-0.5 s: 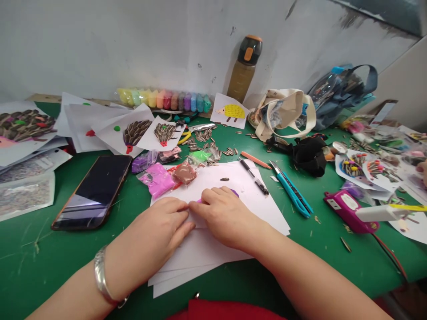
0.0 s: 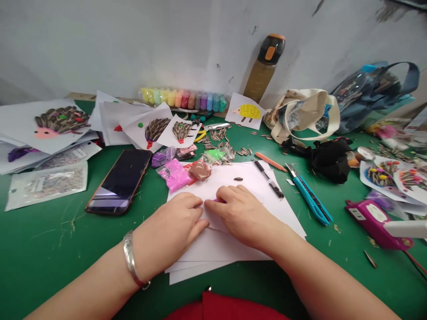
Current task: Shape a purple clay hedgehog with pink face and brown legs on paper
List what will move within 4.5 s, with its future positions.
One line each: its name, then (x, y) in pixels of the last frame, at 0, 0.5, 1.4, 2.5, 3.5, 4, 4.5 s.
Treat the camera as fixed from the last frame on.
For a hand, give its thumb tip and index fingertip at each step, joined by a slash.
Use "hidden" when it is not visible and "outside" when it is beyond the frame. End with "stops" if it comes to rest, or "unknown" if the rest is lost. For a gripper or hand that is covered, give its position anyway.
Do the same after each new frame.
left hand: (206, 221)/(202, 226) (145, 170)/(128, 150) (129, 174)/(103, 149) (123, 173)/(125, 170) (117, 187)/(124, 179) (128, 195)/(129, 181) (119, 197)/(120, 184)
right hand: (217, 210)/(211, 209) (218, 206)/(216, 211) (221, 211)/(217, 218) (219, 215)/(209, 217) (220, 217)/(220, 226) (220, 216)/(218, 223) unknown

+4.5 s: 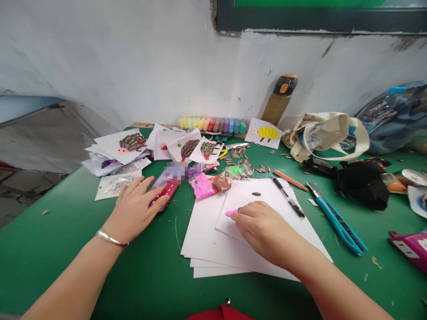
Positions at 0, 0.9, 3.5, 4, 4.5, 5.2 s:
black pen: (288, 197) (288, 197) (289, 194) (274, 189) (269, 191) (269, 191)
left hand: (164, 196)/(162, 188) (229, 229)/(232, 215) unknown

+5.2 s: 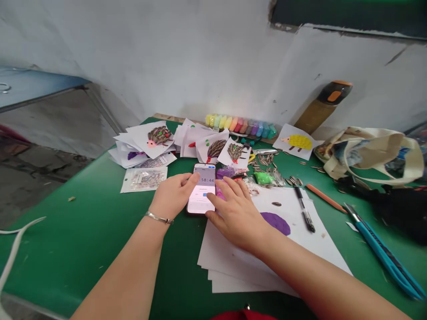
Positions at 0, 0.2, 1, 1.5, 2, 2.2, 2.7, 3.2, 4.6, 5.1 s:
left hand: (199, 174)/(192, 193) (198, 174)/(191, 193) (193, 171)/(194, 181) (192, 171)/(194, 179) (194, 171)/(195, 179) (193, 171)/(195, 179) (194, 170)/(196, 179) (194, 170)/(195, 180) (215, 203)/(197, 172) (208, 202)/(201, 178)
right hand: (209, 209)/(208, 198) (208, 209)/(207, 198) (221, 194)/(217, 186) (228, 177)/(215, 172) (225, 175)/(210, 171) (221, 174)/(208, 172) (224, 174)/(210, 171) (230, 192)/(212, 187) (283, 283)/(271, 267) (278, 273)/(263, 259)

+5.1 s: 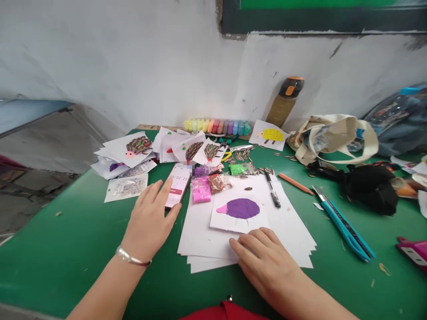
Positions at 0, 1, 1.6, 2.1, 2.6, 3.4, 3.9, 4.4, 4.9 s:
left hand: (180, 202)/(173, 181) (228, 236)/(229, 212) (228, 236)/(230, 213) (229, 237)/(227, 211) (228, 236)/(227, 210) (227, 234)/(227, 212) (227, 233)/(225, 209) stops
right hand: (243, 257)/(230, 246) (271, 235)/(264, 216) (239, 235)/(234, 212) (232, 236)/(229, 211) (232, 230)/(228, 207) stops

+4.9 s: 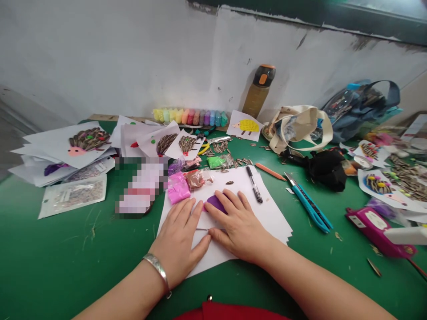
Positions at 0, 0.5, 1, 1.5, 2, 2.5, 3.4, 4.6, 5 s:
left hand: (207, 233)/(205, 205) (208, 235)/(206, 209) (208, 235)/(206, 209) (208, 235)/(206, 208) (206, 234)/(208, 208) (205, 233)/(203, 208) (198, 225)/(202, 218) stops
right hand: (211, 230)/(205, 205) (212, 231)/(207, 206) (211, 230)/(206, 205) (211, 230)/(207, 203) (239, 200)/(231, 194) (234, 183)/(231, 186) (205, 211)/(202, 214) stops

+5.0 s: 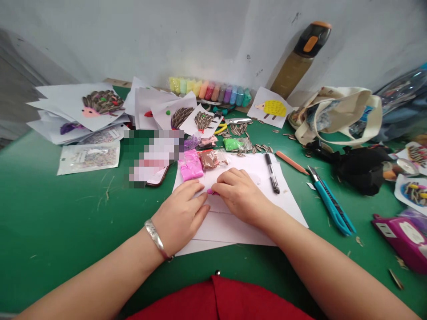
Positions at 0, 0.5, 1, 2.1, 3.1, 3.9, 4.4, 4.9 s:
sunflower seed: hidden hidden (261, 187) (219, 194) (223, 192) stops
left hand: (208, 203)/(213, 200) (209, 204)/(211, 198) (209, 208)/(214, 192) (214, 212)/(219, 203) stops
right hand: (218, 189)/(214, 195) (223, 187)/(217, 191) (266, 186)/(258, 187) (226, 194)/(220, 197) (229, 191)/(225, 197) stops

